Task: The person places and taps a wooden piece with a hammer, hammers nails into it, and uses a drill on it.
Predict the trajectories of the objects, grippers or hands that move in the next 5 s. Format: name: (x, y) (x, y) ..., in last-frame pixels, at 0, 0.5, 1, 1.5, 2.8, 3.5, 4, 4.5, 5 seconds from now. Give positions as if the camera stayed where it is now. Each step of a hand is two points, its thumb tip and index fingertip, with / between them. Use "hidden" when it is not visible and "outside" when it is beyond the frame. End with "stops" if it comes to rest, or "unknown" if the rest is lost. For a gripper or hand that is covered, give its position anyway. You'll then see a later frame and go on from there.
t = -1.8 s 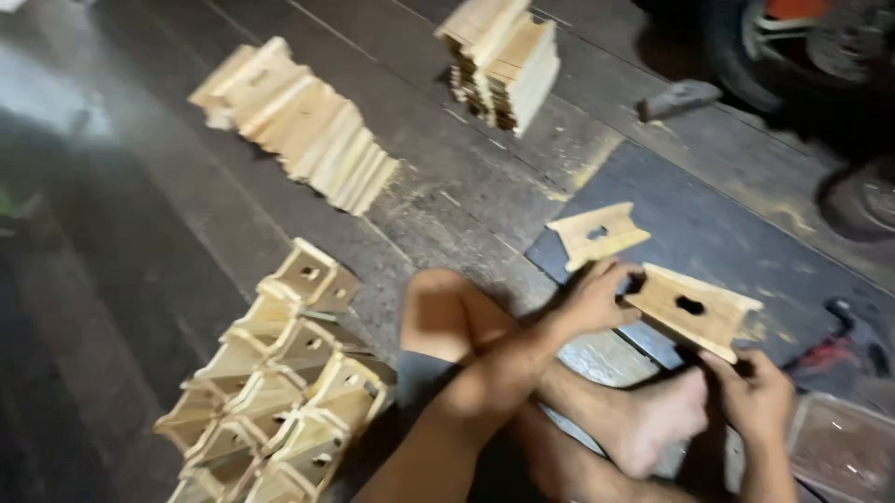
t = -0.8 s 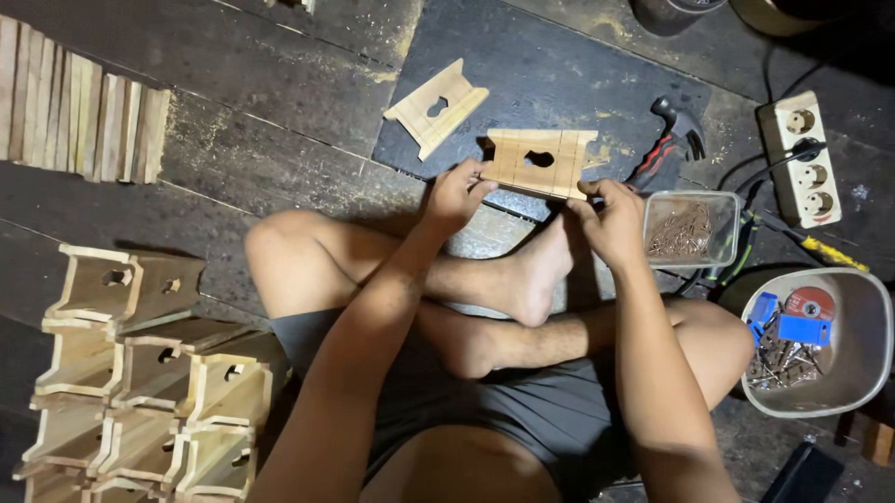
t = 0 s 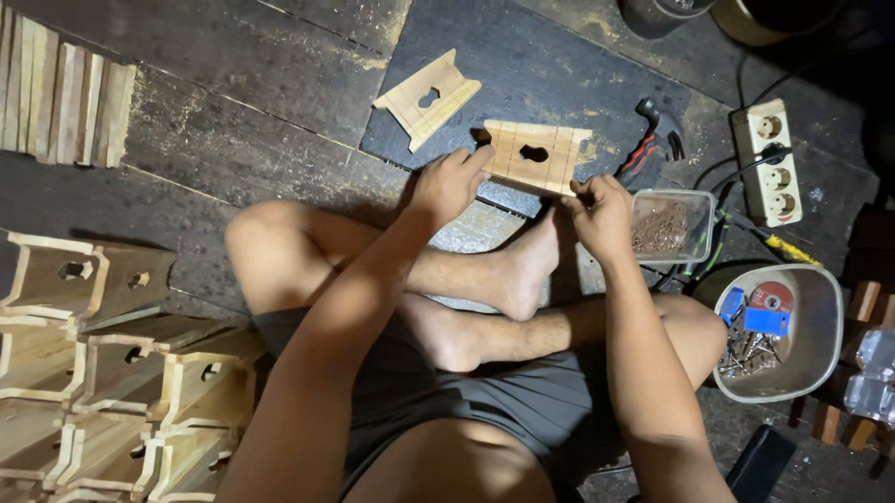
claw hammer with red and black handle: (646, 145) (646, 145) (646, 145) (646, 145) (646, 145) (646, 145) (643, 136) (671, 115) (584, 206)
left hand: (491, 182)/(496, 159) (532, 196)/(546, 166) (528, 198)/(541, 171) (528, 197)/(540, 175) (531, 199)/(535, 174) (533, 200)/(538, 173) (531, 200)/(534, 177) (528, 199)/(533, 174) (518, 185)/(539, 170)
right hand: (565, 208)/(582, 205) (565, 207)/(582, 203) (605, 204)/(617, 189) (645, 224)/(654, 220) (567, 192)/(580, 153) (559, 195)/(561, 173) (624, 146)/(644, 146) (664, 154)/(681, 133) (580, 248)/(591, 207)

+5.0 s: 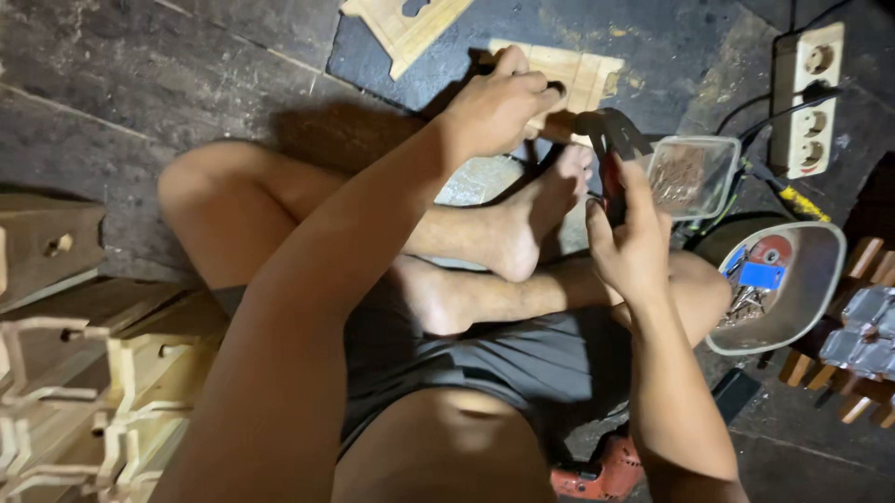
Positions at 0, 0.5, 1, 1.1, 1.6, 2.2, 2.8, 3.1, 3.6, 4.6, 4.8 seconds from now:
three-sided wooden frame with cutouts: (562, 92) (555, 90) (562, 89) (564, 97) (559, 89) (558, 83) (562, 88) (613, 165) (650, 189) (538, 98) (539, 92)
claw hammer with red and black handle: (611, 165) (629, 174) (620, 168) (608, 176) (627, 165) (594, 161) (673, 45) (645, 53) (641, 60) stops
left hand: (525, 127)/(551, 109) (527, 128)/(542, 114) (533, 125)/(555, 119) (552, 148)/(548, 125) (542, 138)/(552, 117) (544, 135)/(551, 114) (540, 144)/(561, 98) (546, 218)/(563, 178) (588, 242)/(593, 207) (483, 129)/(481, 96) (487, 128)/(482, 120)
right hand: (597, 212)/(617, 164) (615, 222)/(626, 196) (604, 222)/(619, 191) (592, 220)/(614, 174) (608, 216)/(632, 161) (579, 209)/(595, 159) (647, 69)/(677, 47) (651, 70)/(679, 48) (652, 170)/(662, 169) (634, 148)/(638, 141) (539, 137)/(536, 133)

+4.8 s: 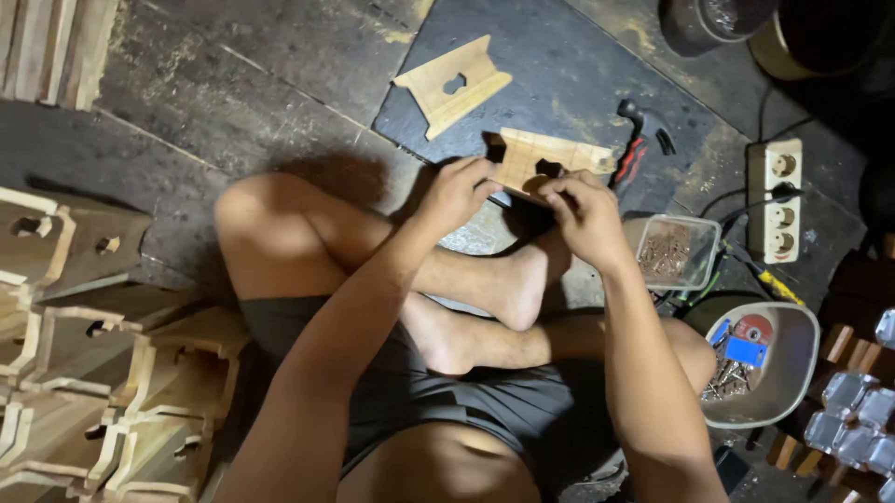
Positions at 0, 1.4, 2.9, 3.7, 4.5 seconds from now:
left hand: (503, 191)/(499, 184) (511, 188)/(495, 190) (509, 188)/(496, 192) (516, 182)/(505, 186) (512, 178)/(509, 162)
right hand: (548, 202)/(545, 199) (544, 200)/(559, 183) (535, 186)/(551, 161) (525, 192)/(527, 180) (634, 167)/(636, 178)

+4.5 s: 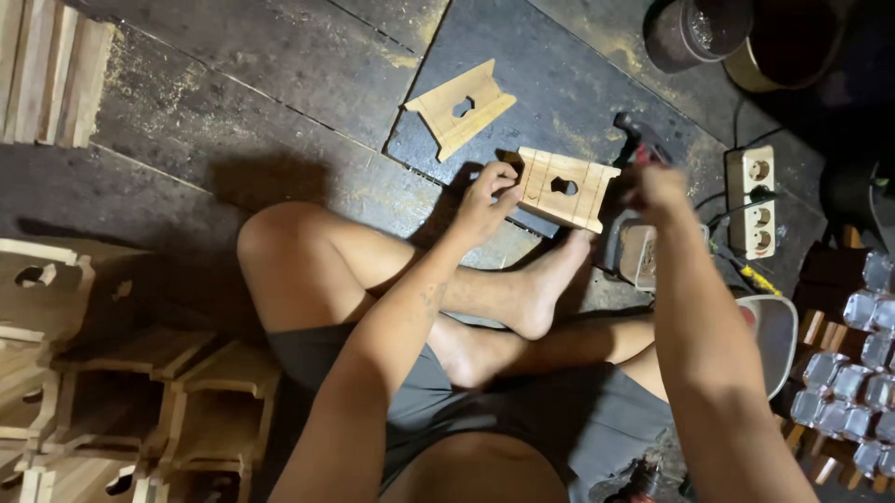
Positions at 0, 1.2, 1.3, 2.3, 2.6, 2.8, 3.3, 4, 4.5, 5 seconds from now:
claw hammer with red and black handle: (642, 156) (568, 230) (592, 232) (602, 232) (570, 232) (583, 229) (566, 228) (565, 233) (643, 155) (631, 162)
left hand: (524, 196)/(519, 180) (531, 199)/(535, 191) (526, 197)/(533, 183) (530, 195)/(530, 186) (539, 193)/(534, 185) (532, 187)/(534, 179) (533, 188)/(533, 180) (529, 194)/(522, 195) (533, 213)/(515, 174) (554, 233)/(577, 160)
right hand: (631, 179)/(631, 188) (553, 268)/(576, 224) (573, 273)/(607, 233) (581, 269)/(616, 232) (561, 270)/(577, 227) (572, 274)/(588, 239) (560, 265)/(571, 225) (559, 274)/(563, 243) (636, 161)/(649, 156) (650, 256)/(656, 254)

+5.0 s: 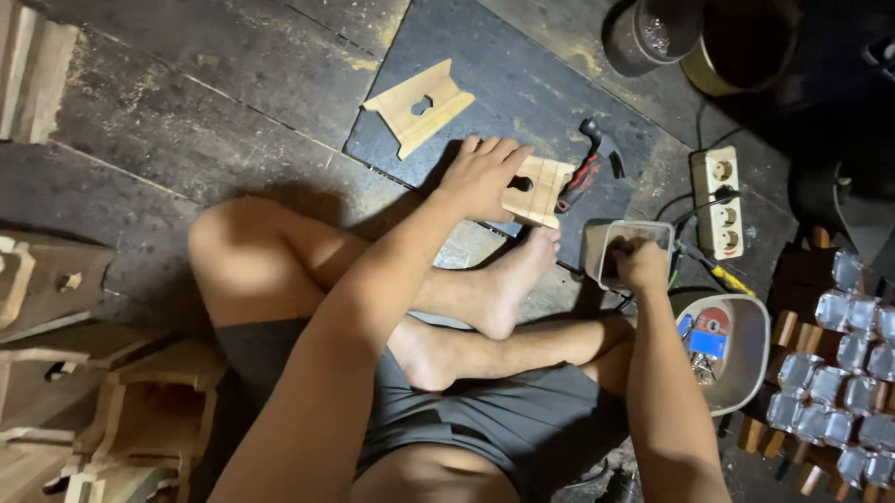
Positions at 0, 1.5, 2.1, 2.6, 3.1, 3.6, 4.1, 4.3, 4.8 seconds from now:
claw hammer with red and black handle: (587, 168) (587, 168) (587, 168) (587, 168) (587, 168) (587, 168) (589, 160) (633, 177) (587, 237)
left hand: (511, 229)/(531, 156) (505, 224)/(529, 161) (520, 223)/(535, 138) (483, 167)/(489, 156) (477, 168)/(488, 154) (469, 183)/(504, 143) (509, 231)/(519, 157) stops
right hand: (615, 255)/(622, 253) (530, 209)/(536, 206) (525, 214)/(525, 210) (523, 220)/(527, 219) (532, 218)/(535, 219) (519, 221)/(533, 188) (590, 168)/(597, 176) (607, 207)/(622, 194) (568, 281)/(597, 240)

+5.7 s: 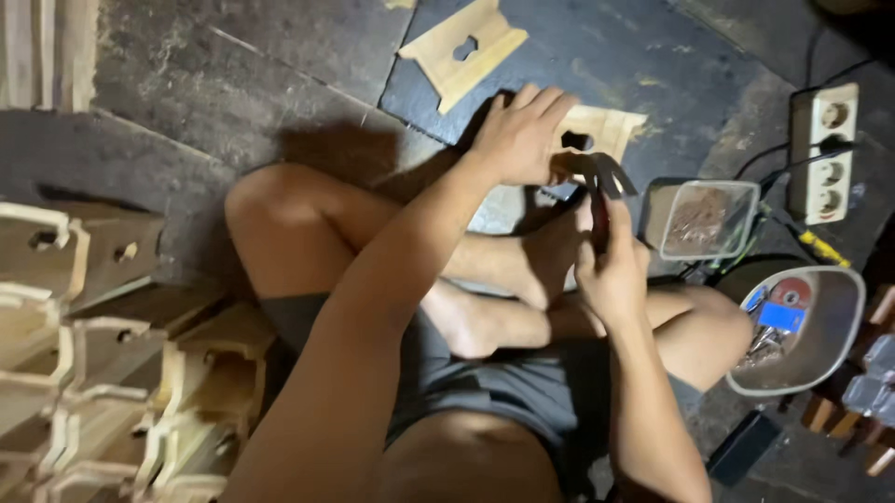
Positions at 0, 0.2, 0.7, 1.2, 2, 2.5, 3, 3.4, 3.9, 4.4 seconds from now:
three-sided wooden frame with cutouts: (587, 142) (587, 143) (591, 147) (587, 141) (573, 140) (586, 144) (575, 136) (562, 135) (597, 170) (582, 185)
flat wooden panel with keyhole cutout: (463, 50) (463, 50) (463, 50) (463, 50) (463, 50) (463, 50) (463, 50) (475, 41) (600, 131) (585, 148)
claw hammer with red and black handle: (600, 200) (594, 206) (595, 202) (629, 203) (661, 100) stops
left hand: (566, 183)/(576, 106) (568, 181)/(575, 107) (576, 181)/(580, 115) (563, 190)/(573, 110) (576, 134)/(550, 69) (575, 172)/(576, 150) (549, 73)/(553, 114) (475, 109)/(466, 30) (555, 180)/(629, 98) (550, 190)/(613, 123)
right hand: (594, 248)/(606, 199) (587, 255)/(601, 213) (587, 249)/(599, 208) (619, 231)/(637, 202) (670, 215)/(671, 212) (691, 225)/(689, 212) (588, 180)/(598, 133) (585, 140)/(601, 109) (587, 208)/(670, 113) (573, 207)/(613, 139)

